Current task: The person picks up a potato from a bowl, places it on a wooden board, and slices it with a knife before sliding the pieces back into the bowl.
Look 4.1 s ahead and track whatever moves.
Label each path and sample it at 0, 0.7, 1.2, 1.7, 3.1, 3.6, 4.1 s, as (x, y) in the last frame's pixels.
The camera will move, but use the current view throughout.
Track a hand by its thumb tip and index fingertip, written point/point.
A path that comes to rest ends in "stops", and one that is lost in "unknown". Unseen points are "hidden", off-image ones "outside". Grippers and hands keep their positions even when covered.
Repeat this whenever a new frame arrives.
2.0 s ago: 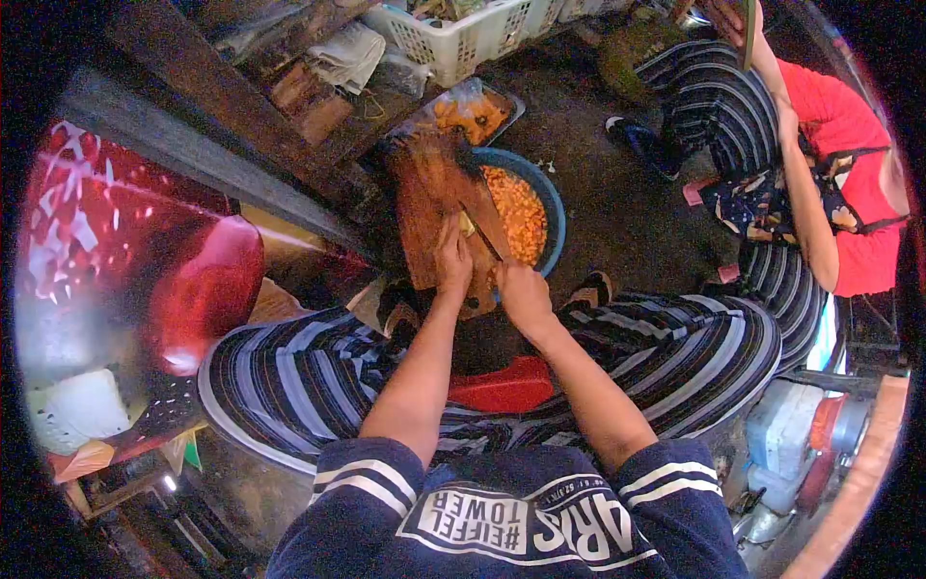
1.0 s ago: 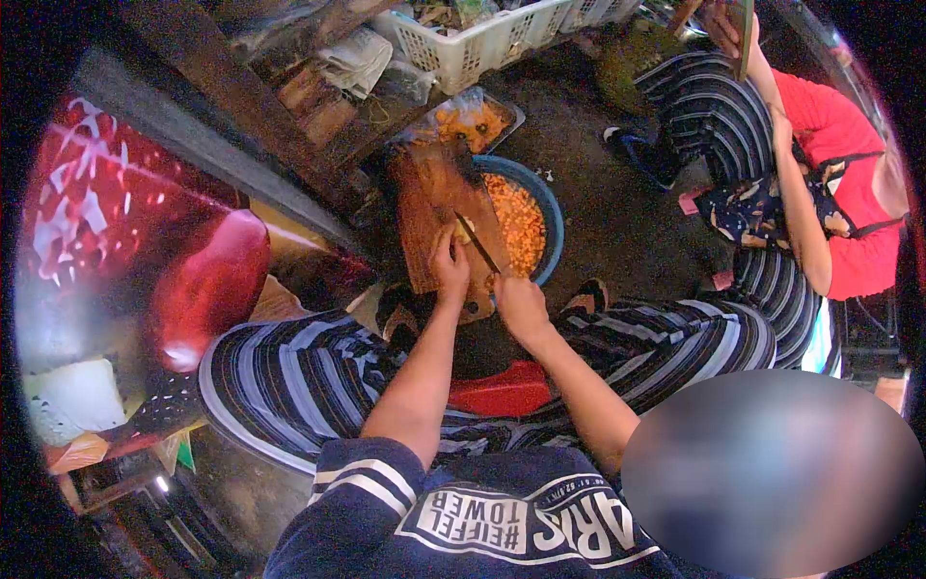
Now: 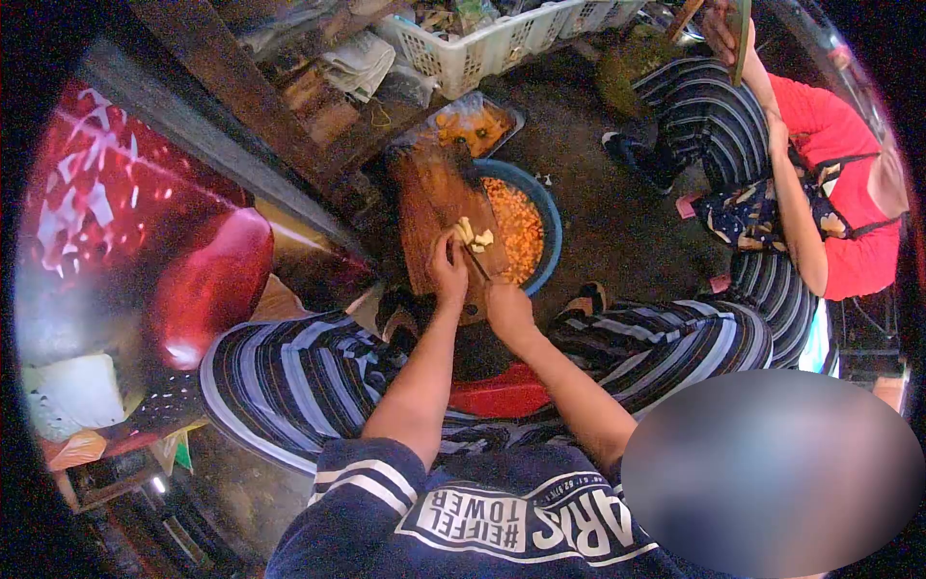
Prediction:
kitchen knife with wooden handle: (480, 269) (478, 269) (481, 269) (467, 265) (533, 242) (536, 240) (505, 240)
pale peeled potato piece: (469, 233) (471, 233) (475, 232) (475, 234) (516, 234) hidden hidden
left hand: (456, 243)/(451, 231) (450, 247)/(447, 236) (454, 243)/(453, 238) (422, 244)/(422, 231) (531, 243)/(533, 232) (476, 219)/(464, 197) (437, 240)/(410, 221)
right hand: (490, 292)/(496, 296) (491, 294)/(496, 300) (489, 282)/(495, 286) (472, 280)/(485, 292) (535, 261)/(544, 264) (547, 245)/(549, 266) (513, 252)/(520, 263)

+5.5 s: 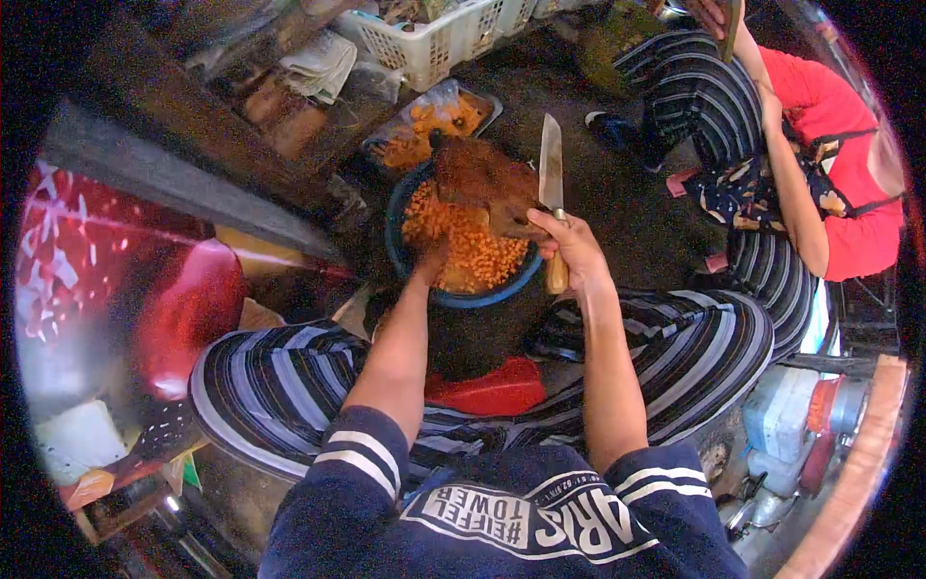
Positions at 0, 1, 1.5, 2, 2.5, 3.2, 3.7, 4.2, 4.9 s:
kitchen knife with wooden handle: (553, 200) (547, 197) (545, 198) (541, 199) (536, 218) (482, 270) (473, 246) (465, 245) (460, 245)
wooden cutting board: (485, 181) (483, 181) (483, 181) (480, 179) (479, 190) (449, 218) stops
peeled yellow potato: hidden hidden hidden (457, 239) (416, 214) (441, 217) stops
left hand: (443, 225)/(430, 215) (451, 236)/(442, 225) (447, 211)/(433, 205) (446, 226)/(456, 230) (410, 206)/(410, 205) (434, 212)/(424, 210) (440, 217)/(432, 225) stops
right hand: (533, 215)/(541, 220) (527, 213)/(536, 218) (525, 214)/(534, 219) (522, 215)/(531, 219) (523, 246)/(529, 243) (486, 286)/(498, 274) (476, 262)/(484, 263) (467, 259)/(477, 263) (463, 258)/(473, 268)

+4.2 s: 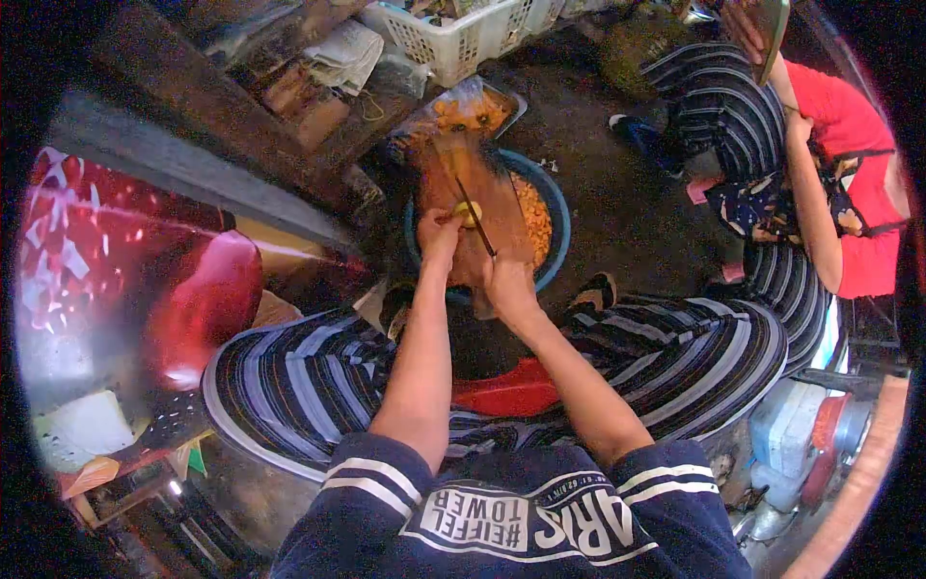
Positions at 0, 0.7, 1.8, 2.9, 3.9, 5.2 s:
kitchen knife with wooden handle: (488, 245) (482, 244) (497, 244) (499, 257) (490, 261) (504, 256)
left hand: (462, 215)/(452, 213) (463, 216)/(452, 218) (464, 215)/(453, 207) (470, 214)/(463, 202) (474, 213)/(482, 207) (470, 232)/(474, 210)
right hand: (490, 258)/(499, 263) (485, 257)/(494, 268) (500, 260)/(510, 275) (503, 273)/(515, 285) (494, 277)/(501, 285) (509, 271)/(518, 282)

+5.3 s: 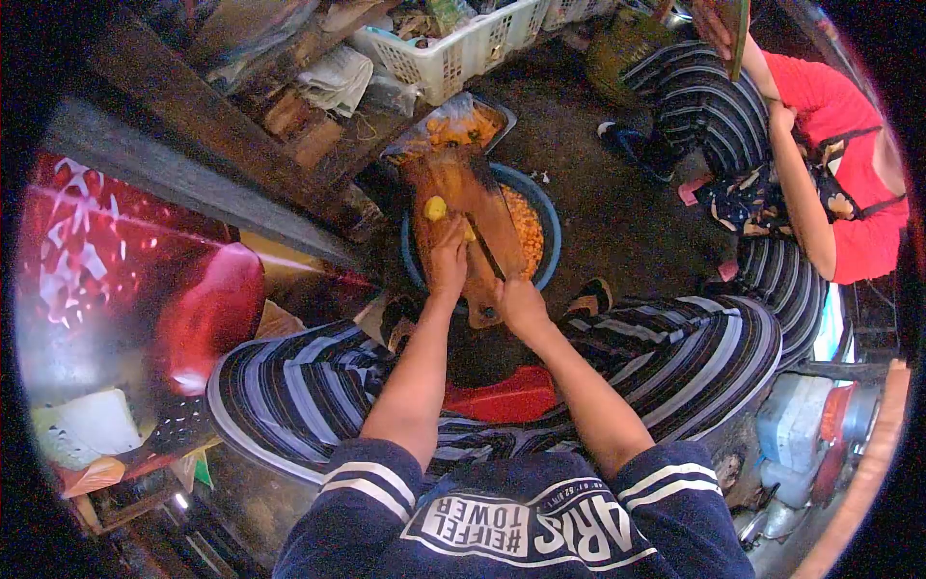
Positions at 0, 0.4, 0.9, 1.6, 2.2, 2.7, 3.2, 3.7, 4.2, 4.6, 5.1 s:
kitchen knife with wooden handle: (493, 265) (487, 269) (485, 269) (487, 270) (486, 269) (483, 273) (485, 269) (479, 274) (489, 266) (519, 251) (508, 261)
right hand: (499, 282)/(509, 293) (493, 295)/(501, 299) (496, 289)/(501, 295) (493, 288)/(502, 288) (493, 287)/(501, 297) (495, 300)/(500, 288) (489, 288)/(502, 290) (492, 296)/(495, 297) (496, 283)/(502, 291) (523, 270)/(532, 276) (513, 284)/(522, 283)

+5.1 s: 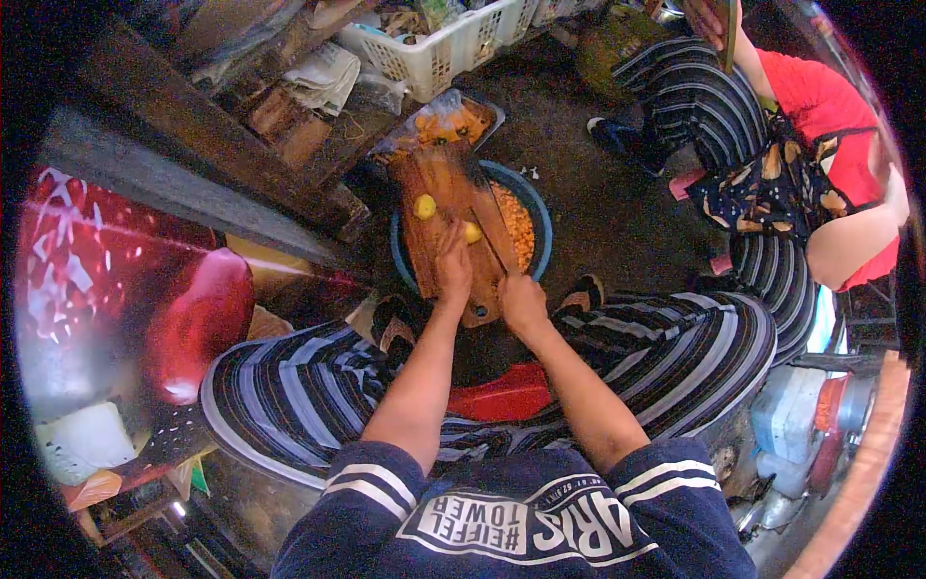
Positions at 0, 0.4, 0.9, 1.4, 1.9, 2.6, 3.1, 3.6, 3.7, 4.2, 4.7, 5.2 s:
kitchen knife with wooden handle: (499, 259) (494, 265) (492, 263) (490, 259) (482, 267) (507, 253) (504, 246) (480, 264) (480, 264) (472, 266) (515, 270) (488, 265)
peeled yellow potato: (470, 232) (471, 232) (468, 232) (466, 233) (470, 230) (502, 215) hidden hidden hidden hidden hidden hidden
peeled yellow potato half: (424, 207) (424, 207) (424, 207) (424, 207) (424, 207) (429, 206) (450, 223) (451, 222) (450, 222) (457, 224) (444, 225) (443, 227)
left hand: (463, 244)/(463, 221) (460, 247)/(463, 227) (458, 241)/(455, 226) (457, 239)/(456, 229) (456, 241)/(457, 231) (435, 213)/(424, 200) (455, 223)/(450, 214) (454, 223)/(446, 210) (454, 222)/(445, 210) (454, 227)/(460, 209) (453, 228)/(450, 221) (448, 236)/(444, 217)
right hand: (505, 282)/(514, 280) (505, 290)/(510, 286) (499, 285)/(510, 292) (497, 278)/(506, 283) (484, 290)/(495, 294) (506, 275)/(518, 282) (507, 270)/(517, 277) (485, 283)/(496, 285) (486, 282)/(495, 287) (477, 286)/(483, 294) (527, 285)/(538, 300) (495, 283)/(506, 292)

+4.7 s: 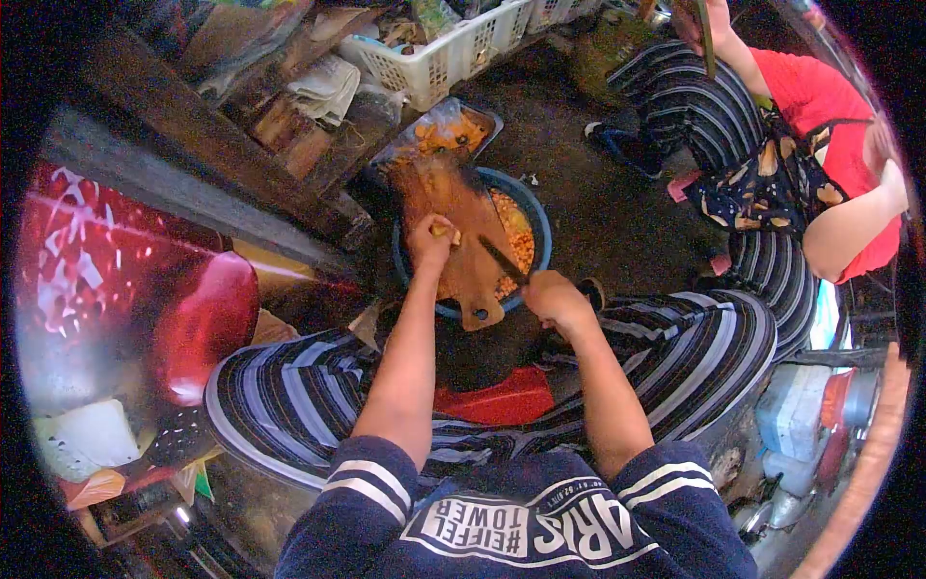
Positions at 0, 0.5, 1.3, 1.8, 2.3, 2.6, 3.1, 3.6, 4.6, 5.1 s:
kitchen knife with wooden handle: (514, 274) (488, 270) (493, 278) (517, 262) (493, 278) (492, 273) (487, 273) stops
peeled yellow potato half: (444, 232) (444, 233) (434, 234) (460, 240) stops
left hand: (454, 234)/(451, 227) (448, 242)/(444, 223) (442, 245)/(431, 219) (464, 253)/(460, 225) (461, 251)/(459, 230) (459, 250)/(459, 229) (457, 251)/(460, 233) (460, 251)/(461, 234) (457, 252)/(456, 234) (456, 252)/(451, 231)
right hand: (526, 288)/(537, 302) (495, 287)/(506, 296) (501, 293)/(513, 297) (521, 281)/(530, 289) (496, 300)/(507, 308) (498, 290)/(507, 299) (495, 290)/(503, 300) (494, 298)/(499, 299) (490, 307)/(495, 307) (488, 293)/(499, 299)

